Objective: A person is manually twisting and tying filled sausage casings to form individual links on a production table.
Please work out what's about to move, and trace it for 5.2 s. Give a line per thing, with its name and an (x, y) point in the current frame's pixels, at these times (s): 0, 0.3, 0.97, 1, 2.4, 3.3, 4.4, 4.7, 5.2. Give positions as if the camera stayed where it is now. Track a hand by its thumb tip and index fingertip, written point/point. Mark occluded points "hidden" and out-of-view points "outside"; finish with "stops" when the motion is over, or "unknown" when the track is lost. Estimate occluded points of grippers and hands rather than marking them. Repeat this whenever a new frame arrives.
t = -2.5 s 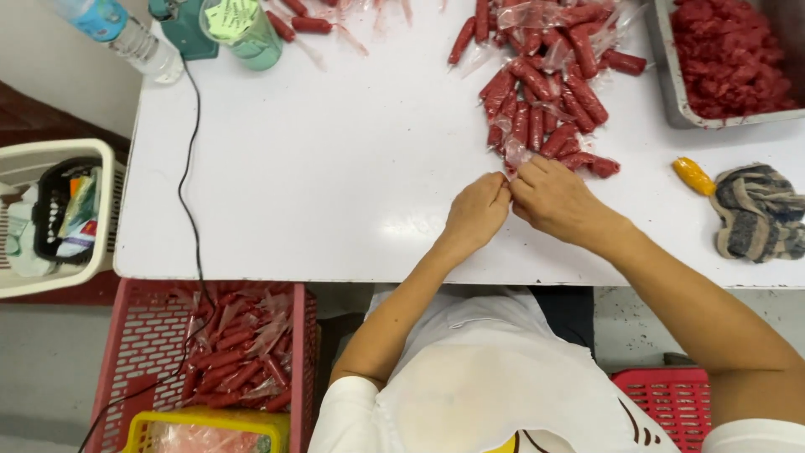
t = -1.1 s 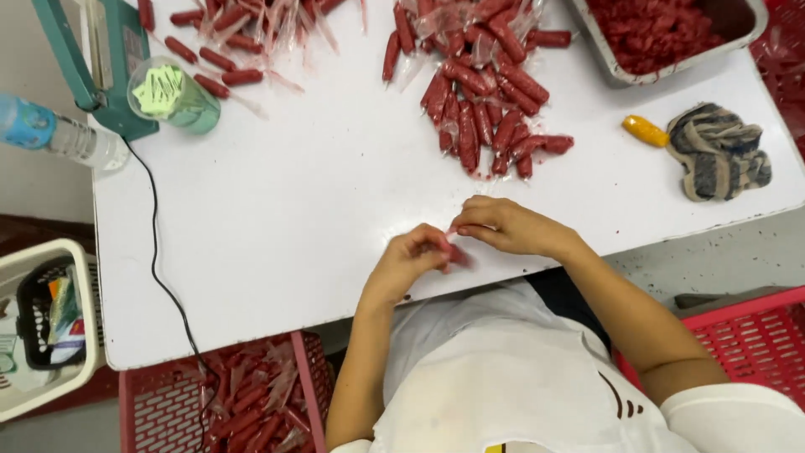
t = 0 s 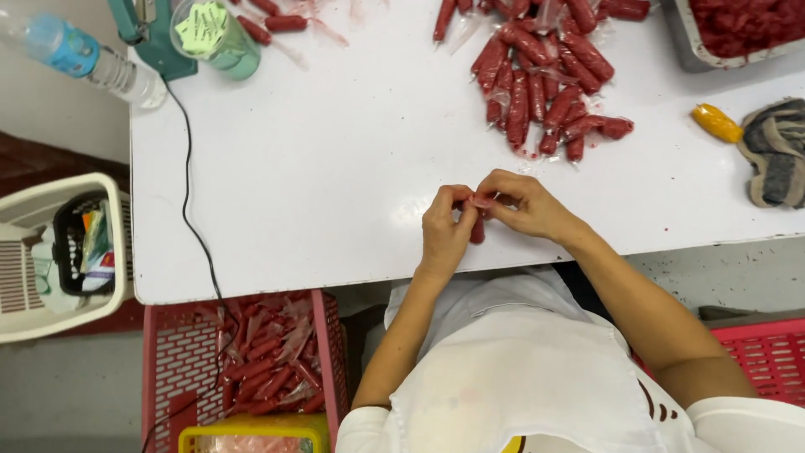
red sausage in clear casing: (477, 224) (474, 208) (541, 200) (539, 199) hidden hidden hidden hidden hidden
red sausage in clear casing: hidden hidden hidden hidden (458, 237) (619, 192) (470, 149) (510, 192) (507, 209)
left hand: (470, 201)/(467, 200) (468, 200)/(473, 201) (542, 201)/(539, 201) (542, 201)/(540, 201) (465, 208)/(481, 214) (661, 146)/(636, 162) (483, 189)/(477, 184) (513, 193)/(510, 185) (506, 189)/(503, 192)
right hand: (481, 203)/(473, 196) (482, 200)/(473, 194) (565, 137)/(568, 141) (565, 131)/(568, 136) (535, 163)/(507, 152) (696, 110)/(690, 117) (495, 196)/(497, 197) (525, 185)/(523, 195) (514, 194)/(508, 184)

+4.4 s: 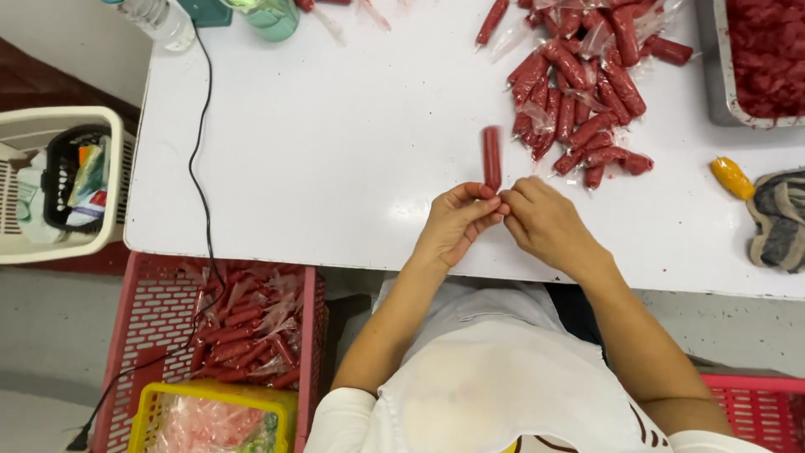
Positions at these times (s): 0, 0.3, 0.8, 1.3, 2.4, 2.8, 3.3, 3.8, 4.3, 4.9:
red sausage in clear casing: (492, 159) (523, 208) (517, 224) (487, 225) (536, 208) (524, 217) (398, 234) hidden hidden hidden
red sausage in clear casing: hidden hidden hidden (522, 118) (522, 118) (522, 118) (519, 110) (499, 180) (559, 238) (509, 159)
left hand: (498, 200)/(492, 194) (525, 210)/(524, 201) (520, 204)/(517, 207) (488, 203)/(490, 208) (536, 205)/(539, 206) (527, 208)/(535, 216) (405, 236)/(406, 241) (513, 186)/(512, 159) (584, 193)/(584, 218) (487, 180)/(485, 171)
right hand: (508, 209)/(509, 211) (539, 204)/(536, 214) (526, 211)/(522, 200) (503, 205)/(495, 199) (553, 181)/(551, 179) (537, 162)/(533, 161) (513, 115)/(530, 91) (532, 173)/(535, 170) (542, 155)/(552, 163) (500, 192)/(513, 196)

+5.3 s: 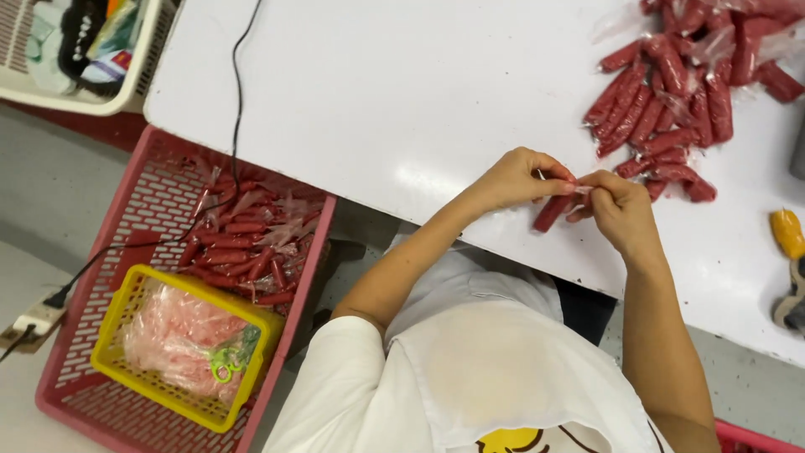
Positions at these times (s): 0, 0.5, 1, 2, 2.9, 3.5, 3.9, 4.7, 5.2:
red sausage in clear casing: (553, 209) (561, 217) (562, 210) (587, 218) hidden hidden hidden hidden hidden
red sausage in clear casing: (686, 180) (686, 180) (686, 180) (686, 180) (628, 178) (605, 223) (548, 226) (598, 168) (563, 200)
left hand: (573, 190)/(574, 186) (576, 192)/(574, 187) (571, 184)/(573, 184) (610, 223)/(604, 215) (434, 186)/(445, 151) (618, 215)/(614, 231) (571, 185)/(567, 202) (579, 185)/(579, 177) (576, 175)/(571, 168)
right hand: (600, 197)/(570, 193) (581, 189)/(582, 180) (587, 187)/(582, 182) (615, 205)/(605, 209) (607, 194)/(625, 172) (663, 199)/(645, 179) (581, 115)/(570, 127) (589, 185)/(592, 199) (591, 186)/(570, 175)

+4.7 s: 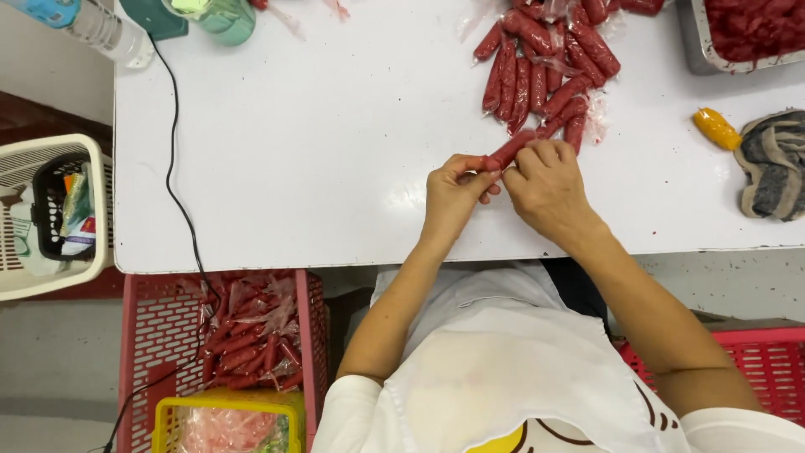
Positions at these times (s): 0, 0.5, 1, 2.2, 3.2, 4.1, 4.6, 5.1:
red sausage in clear casing: (508, 151) (500, 188) (507, 192) (464, 199) (482, 205) (564, 199) hidden hidden
red sausage in clear casing: (562, 117) (562, 117) (562, 117) (562, 117) (562, 117) (562, 117) (541, 130) (507, 202)
left hand: (499, 173)/(496, 165) (498, 162)/(493, 157) (519, 164)/(512, 160) (455, 184)/(456, 189) (472, 184)/(477, 183) (576, 195)/(573, 200) (312, 256)/(294, 250) (526, 156)/(533, 178)
right hand: (509, 168)/(519, 179) (519, 164)/(497, 163) (527, 168)/(527, 141) (474, 186)/(467, 184) (487, 177)/(483, 173) (602, 145)/(600, 151) (557, 135)/(563, 128) (650, 84)/(637, 72)

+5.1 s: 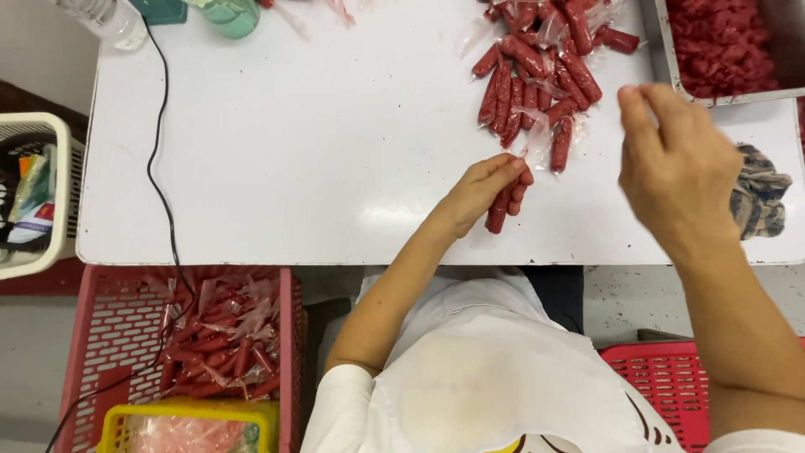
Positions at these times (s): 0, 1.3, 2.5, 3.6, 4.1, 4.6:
red sausage in clear casing: (502, 205) (467, 186) (491, 204) hidden hidden hidden
red sausage in clear casing: (561, 143) (561, 143) (561, 143) (543, 150) (535, 242) (400, 201)
left hand: (521, 162)/(526, 184) (477, 190)/(473, 178) (494, 187)/(496, 191) (383, 211)/(383, 200) (561, 207)/(562, 231) (450, 207)/(450, 215)
right hand: (639, 100)/(629, 88) (493, 192)/(498, 195) (496, 180)/(494, 176) (542, 141)/(541, 135) (607, 153)/(614, 146) (471, 209)/(458, 206)

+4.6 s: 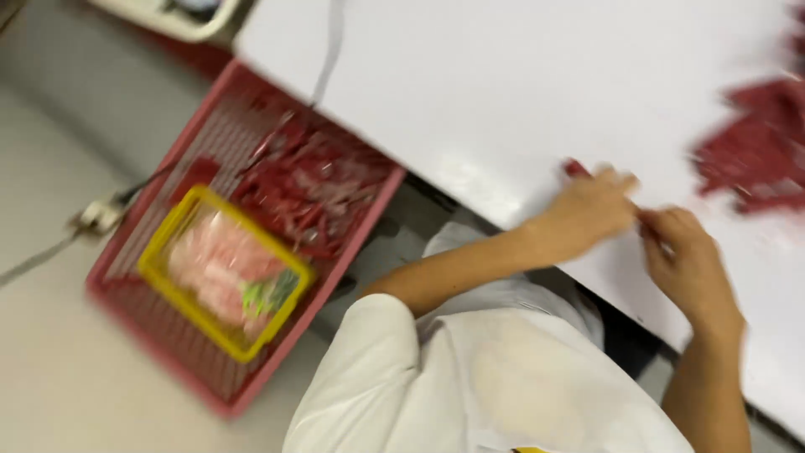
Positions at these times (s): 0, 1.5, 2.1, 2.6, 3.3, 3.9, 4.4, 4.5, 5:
red sausage in clear casing: (581, 174) (668, 247) (686, 282) (605, 231) hidden hidden hidden hidden hidden
red sausage in clear casing: (787, 170) (787, 170) (787, 170) (787, 170) (757, 274) (624, 229) (721, 286) (765, 312) (768, 250)
left hand: (622, 215)/(614, 222) (677, 242)/(676, 238) (711, 295)/(704, 288) (631, 235)/(630, 234) (788, 300)/(777, 301) (661, 215)/(667, 223) (801, 288)/(773, 287) outside outside
right hand: (647, 233)/(635, 221) (666, 246)/(679, 237) (717, 272)/(701, 274) (759, 227)/(756, 240) outside (703, 231)/(709, 193) (777, 288)/(798, 295) outside outside

